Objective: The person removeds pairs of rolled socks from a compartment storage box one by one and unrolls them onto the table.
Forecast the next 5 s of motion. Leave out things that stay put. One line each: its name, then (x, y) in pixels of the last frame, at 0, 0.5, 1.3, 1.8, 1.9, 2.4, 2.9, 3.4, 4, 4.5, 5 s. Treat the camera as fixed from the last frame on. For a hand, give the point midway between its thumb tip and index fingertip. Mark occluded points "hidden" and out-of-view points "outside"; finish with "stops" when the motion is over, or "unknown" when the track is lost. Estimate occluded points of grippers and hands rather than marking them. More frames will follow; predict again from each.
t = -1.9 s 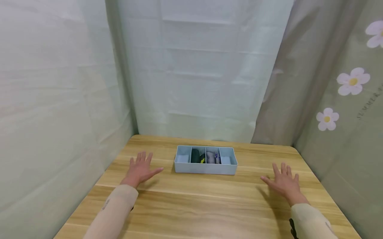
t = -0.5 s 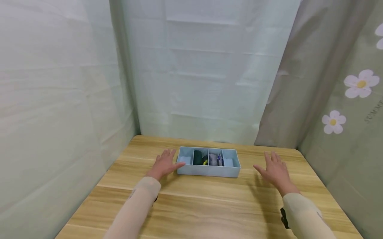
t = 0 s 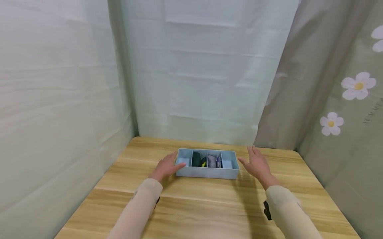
right hand: (238, 152) (218, 154) (210, 159) (205, 158) (205, 158) (207, 157) (206, 159) (206, 155) (205, 162) stops

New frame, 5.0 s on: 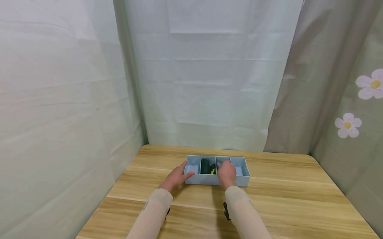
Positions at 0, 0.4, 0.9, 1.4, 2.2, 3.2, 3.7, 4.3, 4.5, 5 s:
pair of gray socks with blue labels: (220, 165) (221, 164) (222, 162) (222, 160) (221, 155) (218, 163) (224, 172) (233, 175) (235, 175) (236, 183)
left hand: (184, 167) (184, 167) (184, 166) (189, 161) (208, 158) (208, 162) (214, 170) (220, 169) (221, 169) (224, 179)
right hand: (215, 169) (214, 168) (220, 161) (221, 157) (222, 153) (223, 160) (222, 163) (229, 173) (231, 172) (233, 178)

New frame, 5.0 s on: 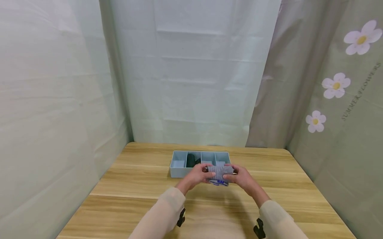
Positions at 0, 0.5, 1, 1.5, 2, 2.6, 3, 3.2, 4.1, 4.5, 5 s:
pair of gray socks with blue labels: (220, 175) (224, 181) (230, 186) (238, 193) (243, 203) stops
left hand: (209, 171) (214, 177) (218, 182) (224, 190) (229, 200) (229, 198) (227, 196) (227, 197) (229, 208) stops
right hand: (217, 171) (223, 172) (228, 181) (237, 189) (241, 200) (237, 200) (238, 199) stops

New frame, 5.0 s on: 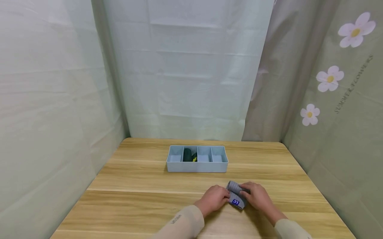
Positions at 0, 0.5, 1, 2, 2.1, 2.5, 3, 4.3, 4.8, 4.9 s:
pair of gray socks with blue labels: (237, 195) (238, 195) (238, 193) (238, 192) (238, 192) (238, 192) (240, 190) stops
right hand: (233, 190) (234, 187) (236, 182) (237, 180) (236, 179) (236, 179) (237, 177) (237, 171) (241, 170) (240, 171)

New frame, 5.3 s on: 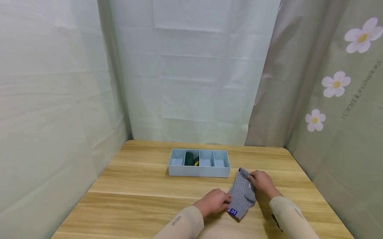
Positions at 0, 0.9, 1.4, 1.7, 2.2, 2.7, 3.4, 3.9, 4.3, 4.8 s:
pair of gray socks with blue labels: (242, 194) (243, 195) (241, 194) (241, 194) (235, 194) (232, 195) (233, 195) (233, 194) (235, 195) (236, 196)
left hand: (224, 206) (223, 211) (224, 206) (224, 208) (215, 203) (208, 198) (211, 194) (212, 196) (212, 194) (214, 192)
right hand: (243, 179) (249, 179) (243, 175) (243, 181) (244, 184) (248, 191) (243, 190) (243, 196) (245, 199) (247, 202)

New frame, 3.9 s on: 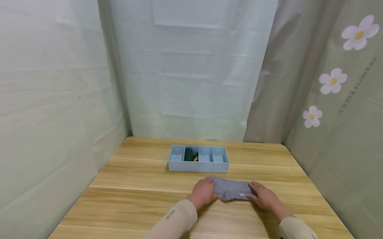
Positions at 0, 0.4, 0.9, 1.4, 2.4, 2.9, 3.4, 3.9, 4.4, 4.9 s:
pair of gray socks with blue labels: (232, 189) (233, 190) (234, 191) (233, 191) (236, 191) (238, 194) stops
left hand: (211, 191) (211, 189) (213, 187) (219, 190) (220, 193) (227, 199) (224, 192) (223, 188) stops
right hand: (242, 191) (243, 194) (245, 197) (237, 198) (240, 206) (233, 196) (233, 196) (233, 195) (239, 187) (241, 189)

